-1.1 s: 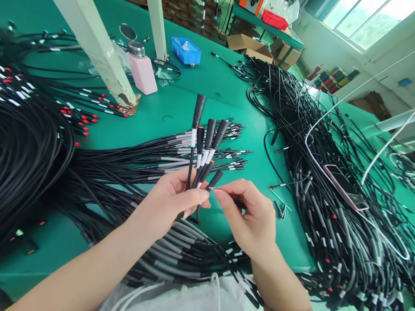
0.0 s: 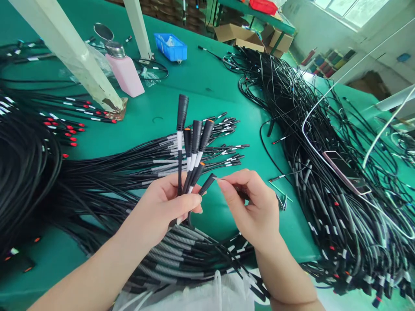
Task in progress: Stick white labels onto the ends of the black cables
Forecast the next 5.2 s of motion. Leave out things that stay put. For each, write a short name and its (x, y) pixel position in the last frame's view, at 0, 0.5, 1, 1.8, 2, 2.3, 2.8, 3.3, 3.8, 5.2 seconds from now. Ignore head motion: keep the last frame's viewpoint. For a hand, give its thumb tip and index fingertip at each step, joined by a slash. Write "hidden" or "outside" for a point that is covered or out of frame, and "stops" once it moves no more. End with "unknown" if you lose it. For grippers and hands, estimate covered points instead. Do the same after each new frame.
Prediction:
bunch of black cable ends with connectors: (188, 173) (187, 174) (189, 175) (189, 175) (189, 175) (189, 175) (189, 175) (188, 174) (197, 183) (194, 180)
small metal blade: (217, 179) (215, 181) (219, 182) (219, 178) (219, 177) (218, 178) (219, 179) (214, 184) (223, 181) (209, 196)
left hand: (204, 198)/(198, 194) (206, 199)/(198, 196) (203, 198)/(198, 196) (205, 200)/(199, 196) (206, 199)/(200, 197) (205, 199)/(199, 197) (205, 200)/(200, 197) (204, 199)/(200, 197) (214, 212)/(200, 207) (213, 204)/(201, 205)
right hand: (221, 186)/(221, 190) (220, 186)/(221, 190) (218, 187)/(223, 194) (224, 183)/(225, 187) (223, 183)/(225, 189) (223, 180)/(225, 187) (222, 184)/(226, 188) (216, 189)/(219, 194) (216, 187)/(219, 193) (214, 197)/(218, 201)

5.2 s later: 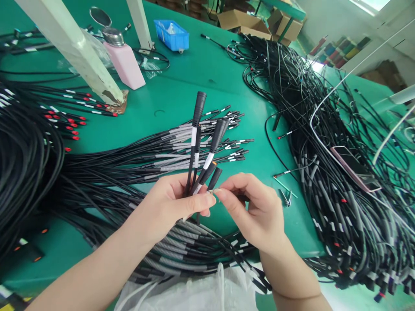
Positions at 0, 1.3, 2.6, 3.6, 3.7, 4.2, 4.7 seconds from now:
bunch of black cable ends with connectors: (197, 175) (198, 175) (199, 174) (198, 174) (199, 174) (207, 173) (205, 176)
small metal blade: (213, 191) (225, 175) (226, 174) (223, 181) (219, 185) (242, 170) (244, 172)
left hand: (217, 199)/(205, 201) (214, 209)/(207, 201) (217, 206)/(205, 203) (217, 202)/(207, 200) (219, 199)/(207, 200) (218, 187)/(221, 191) (218, 181)/(213, 188)
right hand: (219, 192)/(222, 196) (228, 179)/(234, 184) (229, 178)/(235, 184) (226, 183)/(234, 190) (223, 185)/(232, 192) (238, 174)/(242, 175) (233, 176)/(230, 171)

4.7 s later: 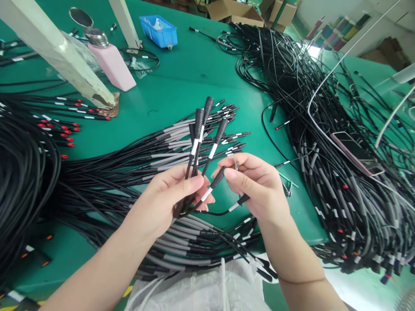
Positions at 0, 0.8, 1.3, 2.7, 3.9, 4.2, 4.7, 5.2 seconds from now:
bunch of black cable ends with connectors: (198, 173) (195, 170) (211, 177) (188, 167) (212, 177) (199, 173) (189, 170) (194, 172)
small metal blade: (236, 165) (235, 167) (234, 168) (226, 184) (235, 168) (237, 168) (222, 179) (235, 170)
left hand: (211, 176)/(207, 184) (206, 185)/(207, 193) (221, 191)/(221, 211) (208, 178)/(205, 186) (225, 198)/(216, 204) (202, 167)/(207, 186) (208, 178)/(208, 188) (217, 190)/(214, 187)
right hand: (224, 170)/(223, 165) (231, 158)/(229, 162) (222, 170)/(219, 170) (195, 200)/(218, 197) (221, 171)/(218, 167) (222, 172)/(222, 179) (197, 194)/(213, 193) (220, 172)/(216, 166)

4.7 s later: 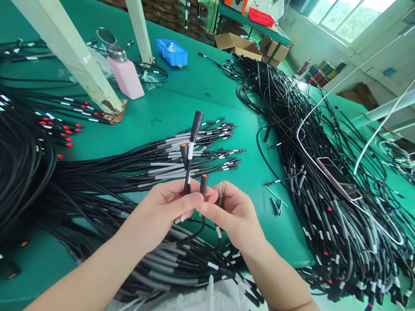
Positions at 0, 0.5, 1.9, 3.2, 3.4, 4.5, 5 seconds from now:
small metal blade: (221, 194) (234, 186) (234, 174) (211, 193) (209, 196) (210, 196) (209, 192)
left hand: (208, 192)/(206, 201) (215, 204)/(213, 201) (214, 201)/(208, 208) (210, 200)/(206, 205) (210, 198)/(207, 204) (211, 201)/(202, 195) (215, 204)/(203, 199)
right hand: (197, 207)/(211, 207) (220, 188)/(216, 181) (231, 181)/(218, 171) (216, 197)/(208, 183) stops

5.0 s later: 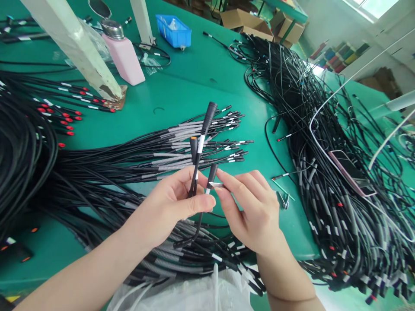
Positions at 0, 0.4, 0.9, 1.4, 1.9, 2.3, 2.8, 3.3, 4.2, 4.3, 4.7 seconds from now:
bunch of black cable ends with connectors: (196, 177) (218, 187) (197, 181) (196, 181) (193, 180) stops
small metal blade: (216, 185) (262, 176) (257, 180) (245, 170) (218, 183) (216, 184) (214, 185) (215, 183) (222, 179) (220, 179) (224, 177)
left hand: (223, 198)/(209, 192) (222, 192)/(226, 221) (217, 182)/(208, 192) (222, 204)/(200, 208) (218, 202)/(198, 208) (218, 196)/(199, 205) stops
right hand: (223, 191)/(216, 175) (240, 181)/(234, 165) (232, 185)/(224, 172) (245, 173)/(231, 150) (224, 186)/(220, 189) (220, 189)/(216, 192) (220, 189)/(218, 195) (219, 189)/(217, 192) (227, 180)/(225, 188) stops

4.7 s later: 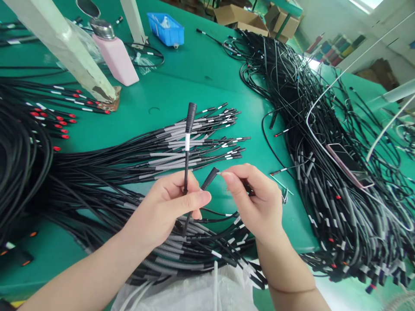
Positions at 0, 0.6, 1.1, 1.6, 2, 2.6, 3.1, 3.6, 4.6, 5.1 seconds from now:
small metal blade: (220, 174) (219, 174) (216, 178) (211, 181) (220, 172) (220, 175) (221, 172) (219, 173) stops
right hand: (225, 176)/(221, 182) (222, 176)/(222, 185) (218, 181)/(215, 186) (215, 183)/(215, 190) (226, 174)/(224, 182) (219, 177)/(220, 187) (225, 174)/(224, 183) (224, 175)/(222, 184) stops

